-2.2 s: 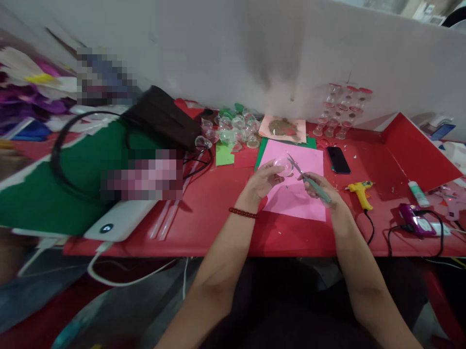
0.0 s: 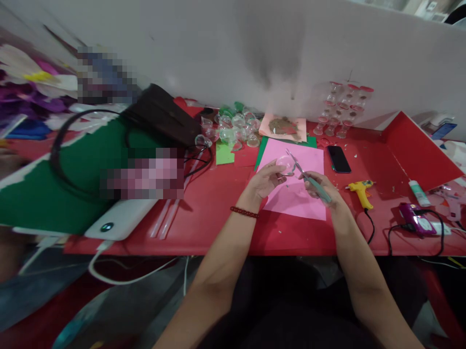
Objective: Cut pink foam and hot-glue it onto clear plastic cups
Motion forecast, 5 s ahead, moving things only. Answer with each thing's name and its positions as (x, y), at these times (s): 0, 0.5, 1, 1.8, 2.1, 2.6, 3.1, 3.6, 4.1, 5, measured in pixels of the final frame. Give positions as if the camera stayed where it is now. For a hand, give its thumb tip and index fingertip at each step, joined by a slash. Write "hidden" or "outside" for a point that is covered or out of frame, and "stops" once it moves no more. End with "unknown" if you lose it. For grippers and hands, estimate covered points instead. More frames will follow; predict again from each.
scissors with grey-green handles: (305, 175) (305, 178) (305, 178) (306, 179) (305, 179) (304, 179) (305, 179) (306, 179) (309, 177) (323, 176)
clear plastic cup with pink foam disc: (285, 165) (283, 166) (280, 167) (280, 166) (280, 167) (280, 167) (280, 167) (282, 170) (285, 168) (298, 174)
left hand: (286, 168)/(285, 164) (284, 169)/(282, 163) (282, 166)/(278, 162) (281, 168)/(278, 162) (282, 170)/(279, 164) (281, 169)/(279, 164) (279, 170)/(280, 162) (282, 173)/(280, 166) (288, 175)/(284, 164) (301, 181)/(297, 169)

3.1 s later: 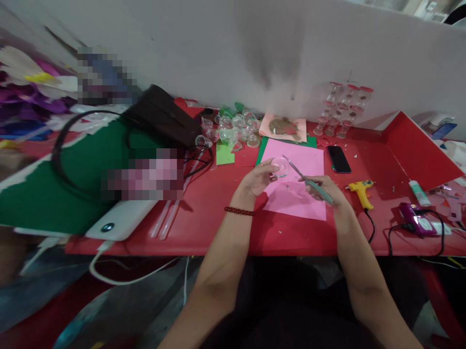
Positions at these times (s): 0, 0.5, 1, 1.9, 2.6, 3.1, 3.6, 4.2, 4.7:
scissors with grey-green handles: (305, 179) (306, 179) (309, 177) (321, 176) stops
clear plastic cup with pink foam disc: (280, 167) (282, 170) (285, 168) (298, 175) (299, 174) (297, 172) (298, 175) (296, 177) (291, 177)
left hand: (279, 170)/(280, 162) (283, 173)/(280, 166) (288, 175)/(284, 164) (301, 181)/(297, 169) (301, 181)/(297, 169) (300, 184)/(294, 161) (302, 181)/(300, 170) (299, 179)/(298, 168) (295, 172)/(294, 168)
right hand: (303, 189)/(297, 182) (304, 187)/(299, 182) (306, 183)/(308, 176) (295, 181)/(297, 172) (297, 180)/(303, 172) (303, 179)/(304, 168) (305, 172)/(303, 175) (314, 168)/(311, 182) (295, 179)/(295, 170)

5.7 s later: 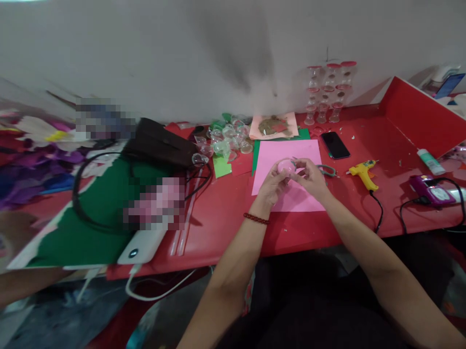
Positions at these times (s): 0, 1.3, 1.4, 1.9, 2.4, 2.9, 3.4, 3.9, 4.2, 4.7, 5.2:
left hand: (289, 169)/(287, 160) (287, 168)/(284, 167) (290, 169)/(286, 169) (286, 168)/(286, 169) (299, 177)/(298, 164) (293, 178)/(296, 164) (294, 175)/(292, 163) (283, 167)/(280, 157) (298, 179)/(297, 165) (291, 170)/(287, 163) (287, 171)/(282, 163)
right hand: (288, 174)/(293, 163) (291, 171)/(294, 166) (292, 170)/(294, 169) (299, 169)/(300, 170) (301, 167)/(301, 167) (296, 162)/(297, 173) (298, 170)/(302, 179) (297, 164)/(298, 172) (298, 166)/(305, 175) (295, 165)/(299, 175) (292, 168)/(296, 177)

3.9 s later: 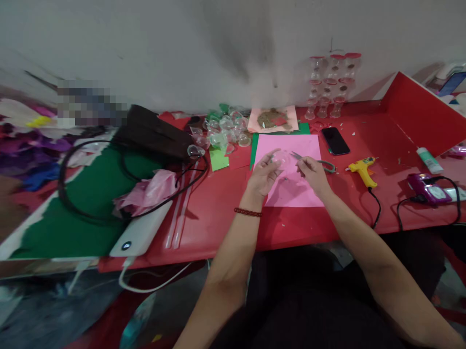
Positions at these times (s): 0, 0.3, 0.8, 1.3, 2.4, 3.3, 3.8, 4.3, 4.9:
scissors with grey-green handles: (314, 162) (314, 162) (314, 162) (314, 162) (311, 164) (311, 164) (300, 161) (295, 164) (297, 166)
clear plastic cup with pink foam disc: (282, 161) (294, 169) (288, 164) (287, 165) (286, 166) (273, 162) (271, 158) (273, 161) (273, 163)
left hand: (282, 161)/(279, 151) (297, 175)/(296, 160) (290, 165)/(287, 157) (287, 166)/(282, 157) (291, 170)/(286, 158) (275, 159)/(270, 155) (275, 163)/(269, 149) (275, 166)/(268, 160) (274, 167)/(270, 158)
right hand: (297, 159)/(297, 167) (298, 161)/(304, 171) (294, 160)/(298, 170) (291, 163)/(295, 172) (307, 161)/(305, 166) (309, 169)/(313, 156) (293, 174)/(299, 157) (291, 174)/(294, 159) (292, 175)/(293, 160)

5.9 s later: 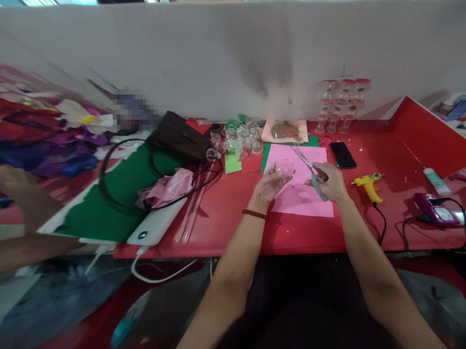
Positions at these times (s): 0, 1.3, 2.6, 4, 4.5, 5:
scissors with grey-green handles: (312, 171) (304, 177) (308, 182) (303, 177) (303, 178) (309, 174)
left hand: (285, 174)/(283, 161) (288, 179)/(284, 171) (287, 183)/(285, 172) (288, 178)/(282, 169) (286, 180)/(282, 167) (286, 178)/(283, 163)
right hand: (303, 179)/(308, 169) (298, 188)/(301, 172) (303, 190)/(302, 175) (295, 186)/(301, 173) (297, 187)/(299, 174) (301, 179)/(305, 178)

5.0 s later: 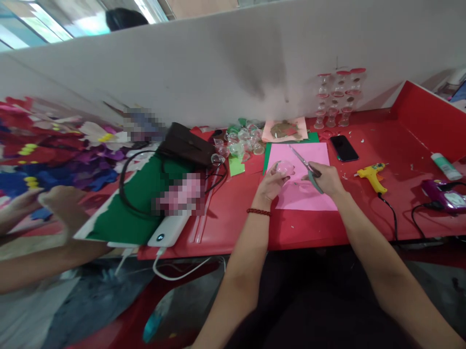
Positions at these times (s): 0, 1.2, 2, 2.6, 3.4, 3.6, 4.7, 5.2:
scissors with grey-green handles: (309, 169) (302, 172) (301, 172) (301, 172) (307, 166) (305, 168) (300, 173) (306, 167)
left hand: (286, 174)/(283, 160) (282, 168)/(277, 165) (280, 169)/(276, 161) (279, 170)/(275, 158) (275, 168)/(272, 158) (276, 168)/(273, 161) stops
right hand: (301, 174)/(306, 172) (298, 179)/(299, 173) (297, 181)/(301, 170) (297, 181)/(298, 171) (299, 175)/(305, 172) (299, 177)/(304, 166) (294, 183)/(296, 174) (298, 174)/(306, 174)

